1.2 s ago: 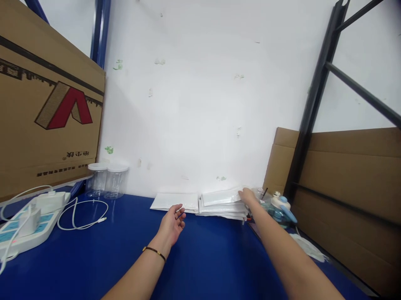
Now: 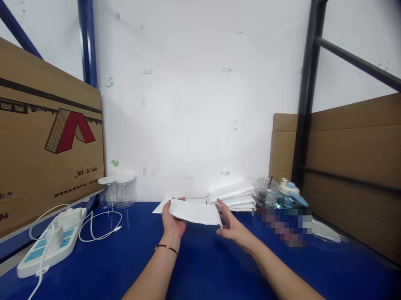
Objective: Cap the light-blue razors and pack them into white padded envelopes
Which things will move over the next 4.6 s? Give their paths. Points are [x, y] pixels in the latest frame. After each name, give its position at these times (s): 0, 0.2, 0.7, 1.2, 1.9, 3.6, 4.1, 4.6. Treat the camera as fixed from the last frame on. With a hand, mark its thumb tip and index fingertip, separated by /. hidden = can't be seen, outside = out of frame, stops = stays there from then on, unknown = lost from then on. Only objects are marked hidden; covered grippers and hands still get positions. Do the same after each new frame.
white padded envelope with open flap: [194, 212] [200, 212] [193, 213] [192, 212] [157, 201] [148, 232] stops
bunch of light-blue razors: hidden hidden hidden [221, 232] [204, 236] [213, 241] [213, 241] [215, 236]
left hand: [173, 200]/[175, 199] [174, 199]/[176, 197] [180, 197]/[178, 191] [177, 195]/[182, 192] [150, 184]/[154, 179] [178, 211]/[172, 202] [180, 211]/[176, 203] [197, 254]/[201, 251]
right hand: [218, 227]/[215, 204] [221, 214]/[215, 211] [227, 216]/[221, 215] [215, 247]/[212, 223] [220, 240]/[214, 230] unknown

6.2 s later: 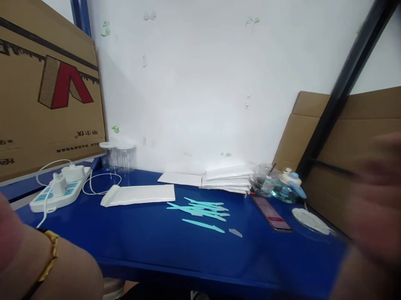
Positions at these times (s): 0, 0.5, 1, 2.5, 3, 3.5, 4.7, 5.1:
bunch of light-blue razors: [199, 209] [199, 209] [199, 209] [206, 217] [207, 218] [205, 218] [203, 221] [196, 224]

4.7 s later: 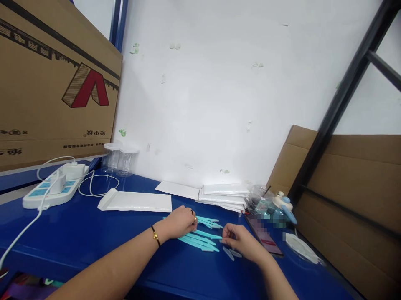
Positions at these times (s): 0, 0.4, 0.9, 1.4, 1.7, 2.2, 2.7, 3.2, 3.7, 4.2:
left hand: [193, 227]/[192, 233] [191, 222]/[193, 218] [195, 224]/[192, 225] [188, 228]/[186, 223] [188, 219]/[191, 212] [188, 222]/[186, 221] [186, 221]/[185, 220] [189, 231]/[188, 228] [195, 222]/[198, 215] [192, 227]/[190, 226]
right hand: [223, 241]/[225, 242] [218, 228]/[215, 227] [214, 225]/[213, 227] [224, 227]/[223, 229] [212, 226]/[211, 226] [227, 229]/[225, 233] [205, 225]/[203, 226] [224, 226]/[224, 229] [215, 225]/[213, 227] [224, 222]/[222, 221]

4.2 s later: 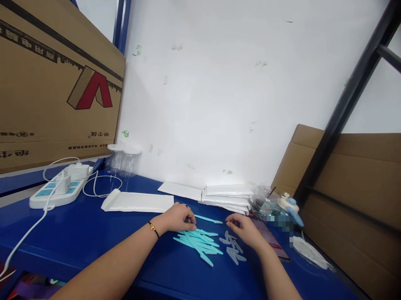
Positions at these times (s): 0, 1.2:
left hand: [195, 228]/[194, 228] [198, 266]/[209, 222]
right hand: [228, 224]/[225, 223] [231, 235]/[228, 218]

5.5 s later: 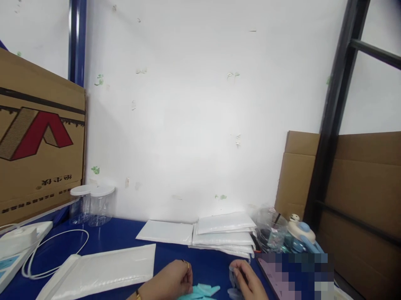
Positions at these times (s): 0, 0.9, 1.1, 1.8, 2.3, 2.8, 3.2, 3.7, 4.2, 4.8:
light-blue razor: hidden [199, 262] [198, 268] [189, 263] [193, 270] [195, 271] [200, 263] [203, 259] stops
clear razor cap: hidden [217, 260] [217, 259] [214, 260] [209, 266] [203, 270] [211, 264] [218, 267] [218, 267] hidden
clear razor cap: hidden hidden hidden hidden hidden hidden hidden hidden [227, 279] [219, 263]
left hand: [188, 290]/[191, 291] [196, 262]/[195, 267] [194, 262]/[192, 272] [192, 265]/[194, 274] [191, 272]/[193, 279] [188, 274]/[193, 278] [191, 274]/[197, 251] [188, 288]/[188, 289] [190, 266]/[189, 271] [193, 268]/[192, 272]

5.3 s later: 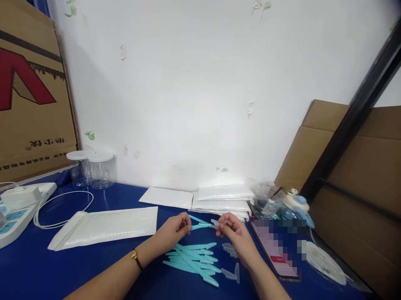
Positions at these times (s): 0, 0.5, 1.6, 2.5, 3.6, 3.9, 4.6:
light-blue razor: hidden hidden [195, 250] [195, 250] [197, 251] [200, 235] [200, 235]
clear razor cap: [215, 223] [207, 229] [216, 232] [216, 232] [216, 232] hidden hidden
clear razor cap: hidden hidden [229, 225] [216, 223] [214, 226] [214, 226] hidden
clear razor cap: hidden hidden hidden hidden [226, 261] [223, 230] [211, 231]
left hand: [191, 227]/[190, 230] [194, 229]/[194, 229] [192, 229]/[192, 234] [196, 228]/[193, 246] [190, 250]/[188, 248] [193, 238]/[189, 237] [194, 237]/[190, 237]
right hand: [220, 222]/[220, 223] [210, 231]/[211, 231] [227, 223]/[228, 222] [224, 221]/[220, 220] [231, 264]/[232, 264] [224, 228]/[226, 225] [215, 228]/[218, 229]

